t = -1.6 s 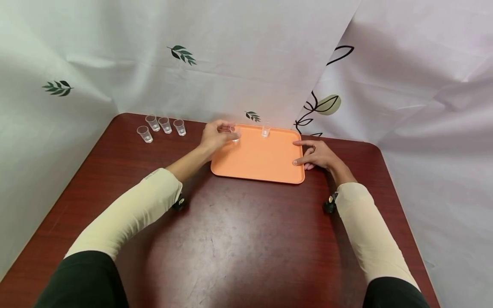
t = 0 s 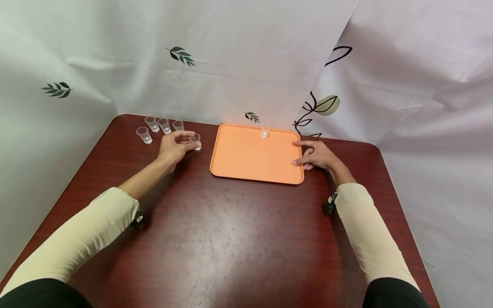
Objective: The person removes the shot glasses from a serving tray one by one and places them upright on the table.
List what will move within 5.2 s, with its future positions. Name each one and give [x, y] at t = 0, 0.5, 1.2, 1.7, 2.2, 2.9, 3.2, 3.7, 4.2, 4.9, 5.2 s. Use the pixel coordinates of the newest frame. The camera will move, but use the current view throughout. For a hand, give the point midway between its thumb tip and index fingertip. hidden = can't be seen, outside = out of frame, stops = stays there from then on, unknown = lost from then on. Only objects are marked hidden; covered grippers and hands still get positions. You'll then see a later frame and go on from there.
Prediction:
clear shot glass: [196, 142] [182, 141] [165, 140] [158, 137] stops
left hand: [192, 138] [177, 136] [160, 134] [153, 132] [151, 135] [152, 145] [160, 144] [174, 142] [191, 139] [211, 132] [220, 129]

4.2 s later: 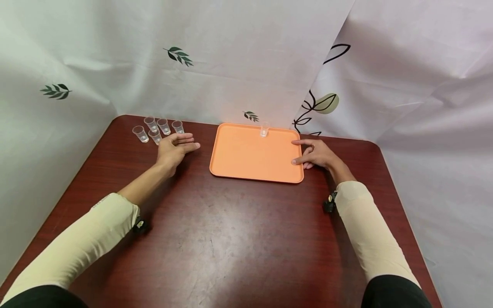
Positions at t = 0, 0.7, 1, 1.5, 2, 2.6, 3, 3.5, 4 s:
left hand: [190, 139] [210, 132] [219, 129] [237, 128] [253, 128] [261, 127] [264, 127] [261, 126] [253, 125]

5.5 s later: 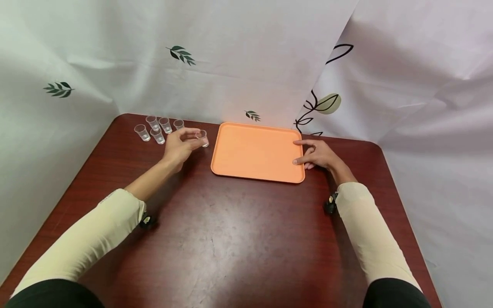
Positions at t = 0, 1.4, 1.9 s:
clear shot glass: [203, 139] [174, 139] [174, 138]
left hand: [198, 135] [168, 135] [167, 141]

